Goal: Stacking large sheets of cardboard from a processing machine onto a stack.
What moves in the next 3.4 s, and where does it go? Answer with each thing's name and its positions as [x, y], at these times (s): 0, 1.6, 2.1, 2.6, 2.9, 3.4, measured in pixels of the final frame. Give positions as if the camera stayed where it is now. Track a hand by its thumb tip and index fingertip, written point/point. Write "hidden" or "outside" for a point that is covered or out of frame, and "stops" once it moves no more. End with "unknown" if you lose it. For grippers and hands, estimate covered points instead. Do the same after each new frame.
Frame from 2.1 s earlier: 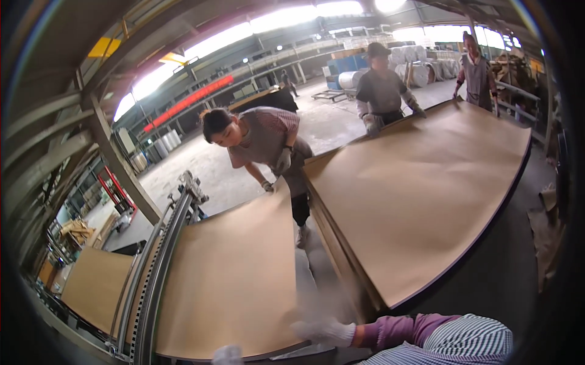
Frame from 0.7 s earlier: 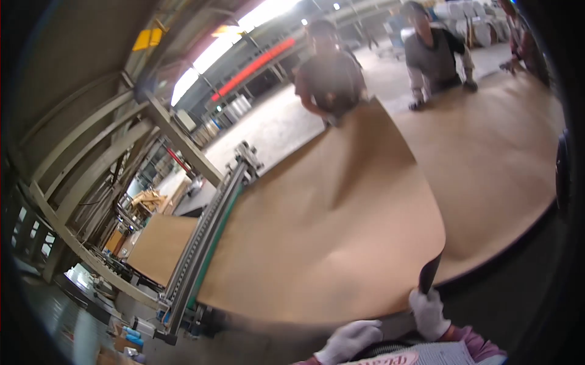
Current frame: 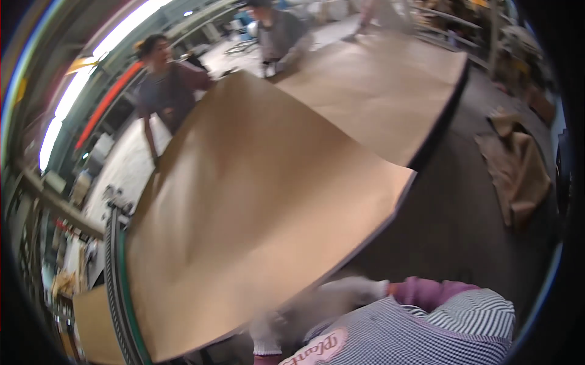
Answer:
large brown cardboard sheet: [251, 205] [260, 182] [274, 178] [301, 158] [285, 178] [242, 228]
left hand: [257, 307]/[267, 305] [237, 310]/[243, 307] [219, 318]/[221, 318] [246, 316]/[249, 314] [253, 321]/[253, 315] [225, 356]/outside
right hand: [327, 284]/[321, 291] [288, 276]/[290, 289] [308, 259]/[310, 265] [397, 184]/[393, 190] [359, 222]/[359, 228] [313, 284]/[320, 285]

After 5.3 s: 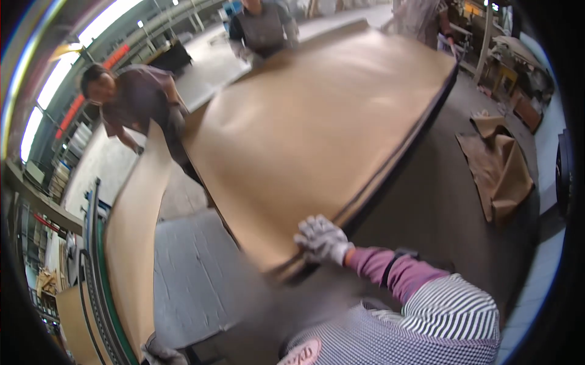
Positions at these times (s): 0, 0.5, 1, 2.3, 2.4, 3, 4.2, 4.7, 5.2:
large brown cardboard sheet: [311, 141] [393, 56] [393, 56] [393, 56] [393, 56] [393, 56] hidden hidden hidden
large brown cardboard sheet: [133, 237] [179, 236] [211, 221] [251, 182] [255, 183] [237, 193] [277, 173] [283, 161] [313, 129]
left hand: [138, 348]/[153, 351] [221, 328]/[233, 325] [210, 321]/[221, 316] [248, 295]/[260, 294] [246, 294]/[259, 292] [241, 297]/[253, 296] [229, 315]/[230, 320] [247, 309]/[252, 310] [210, 348]/[213, 356]
right hand: [309, 255]/[306, 241] [290, 305]/[281, 294] [301, 271]/[304, 280] [282, 272]/[285, 285] [283, 268]/[286, 281] [266, 272]/[267, 280] [424, 137]/[414, 140] [336, 225]/[336, 231] [289, 317]/[293, 323]

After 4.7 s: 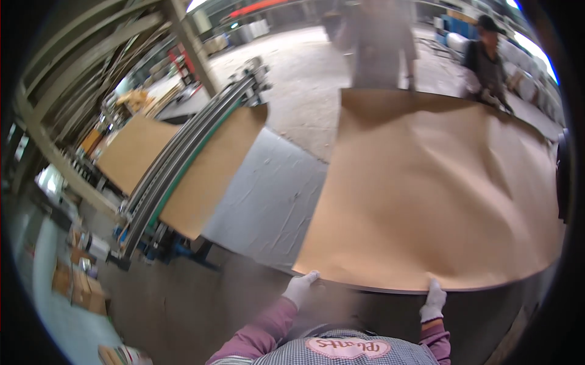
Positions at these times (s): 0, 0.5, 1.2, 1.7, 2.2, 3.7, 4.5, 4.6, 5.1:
large brown cardboard sheet: [430, 192] [468, 189] stops
large brown cardboard sheet: [215, 173] [215, 173] [189, 172] [209, 167] [342, 152] [403, 187] [393, 192] [398, 192] [358, 178]
left hand: [311, 273]/[313, 278] [229, 265]/[222, 270] [200, 236]/[207, 237] [198, 230]/[208, 228] [240, 241]/[250, 256] [340, 289]/[337, 287] [313, 263]/[315, 270] [326, 256]/[330, 263] [327, 252]/[332, 261]
right hand: [434, 278]/[427, 281] [334, 309]/[330, 316] [276, 228]/[269, 236] [268, 219]/[267, 208] [387, 249]/[384, 237] [386, 310]/[383, 296] [360, 276]/[351, 285] [367, 264]/[356, 271] [360, 254]/[350, 260]

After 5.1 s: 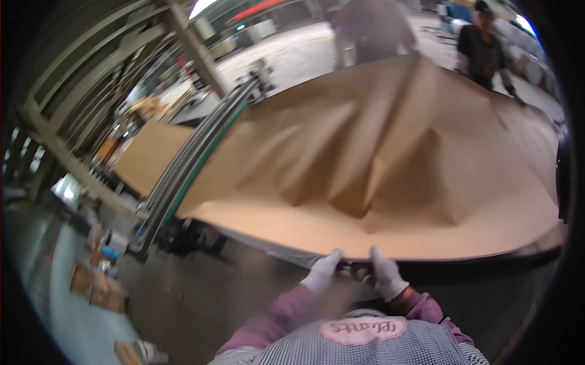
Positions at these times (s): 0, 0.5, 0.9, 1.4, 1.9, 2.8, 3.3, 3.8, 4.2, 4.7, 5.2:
large brown cardboard sheet: [366, 169] [367, 166] [399, 178] [429, 187] [356, 187] [347, 174] [467, 172] stops
large brown cardboard sheet: hidden hidden hidden [208, 176] [208, 176] [198, 187] [215, 181] [237, 163] [276, 154] [318, 170] [353, 169]
left hand: [339, 249]/[345, 258] [251, 232]/[251, 231] [248, 234]/[245, 234] [312, 244]/[318, 244] [300, 283]/[303, 282] [191, 232]/[199, 234] [199, 219]/[206, 218] [213, 223]/[222, 222] [239, 230]/[251, 235] [303, 248]/[308, 246] [283, 237]/[299, 238]
right hand: [373, 248]/[363, 255] [400, 247]/[391, 256] [451, 242]/[442, 254] [475, 273]/[470, 259] [390, 254]/[381, 255] [346, 251]/[339, 256] [267, 208]/[260, 217] [269, 183]/[270, 181] [327, 188]/[323, 179] [379, 250]/[372, 245] [404, 252]/[395, 256]

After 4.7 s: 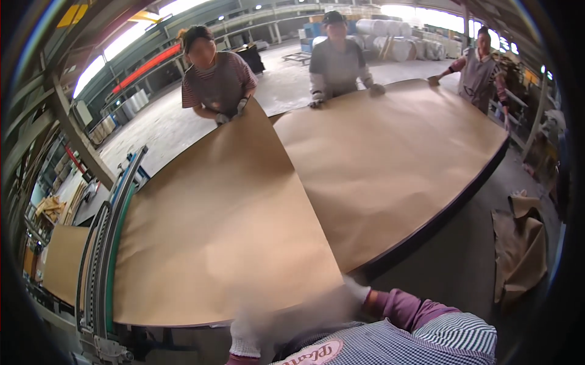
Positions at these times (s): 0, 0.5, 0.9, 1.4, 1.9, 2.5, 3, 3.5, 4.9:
large brown cardboard sheet: [224, 233] [256, 218] [282, 212] [286, 211] [244, 210] [254, 202] [290, 191] [344, 190] [317, 183]
large brown cardboard sheet: hidden hidden hidden hidden hidden hidden hidden [134, 244] [147, 277]
left hand: [245, 308]/[249, 304] [222, 306]/[237, 300] [238, 307]/[250, 314] [201, 306]/[217, 307] [238, 289]/[243, 290] [201, 290]/[204, 291] [198, 294]/[201, 296] [247, 298]/[249, 301] [160, 315]/[165, 316]
right hand: [317, 282]/[308, 279] [342, 272]/[335, 278] [343, 294]/[331, 301] [316, 276]/[309, 280] [297, 265]/[295, 276] [358, 231]/[349, 240] [369, 226]/[362, 233] [449, 221]/[442, 219] [251, 339]/[255, 340]

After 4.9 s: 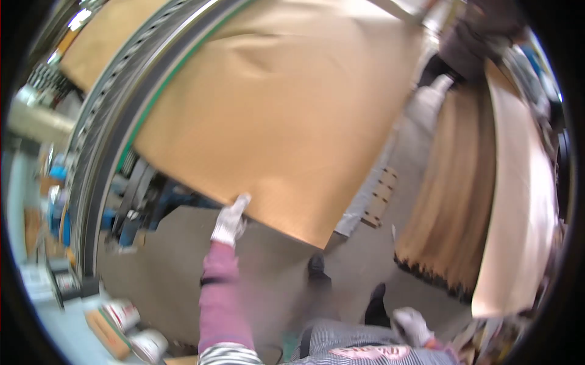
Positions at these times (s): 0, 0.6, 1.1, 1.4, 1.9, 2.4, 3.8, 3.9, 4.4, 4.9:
large brown cardboard sheet: [521, 201] [521, 201] [535, 241] hidden hidden hidden hidden hidden hidden hidden
large brown cardboard sheet: [283, 119] [432, 124] [499, 112] [545, 178] hidden [548, 252] [539, 228] [538, 233] [530, 217] [528, 220]
left hand: [245, 196]/[248, 195] [316, 268]/[328, 263] [445, 319]/[433, 334] [488, 326]/[471, 338] [486, 321]/[477, 317] [466, 304]/[461, 316] [455, 283]/[454, 288] [435, 274]/[433, 279] [396, 239]/[394, 231] [393, 244]/[383, 239]
right hand: [396, 321]/[394, 322] [456, 344]/[451, 308] [469, 310]/[477, 296] [467, 328]/[470, 307] [500, 325]/[490, 322] [509, 326]/[503, 324] [492, 295]/[483, 297] [495, 298]/[485, 301] [495, 290]/[485, 284] [501, 295]/[490, 296]

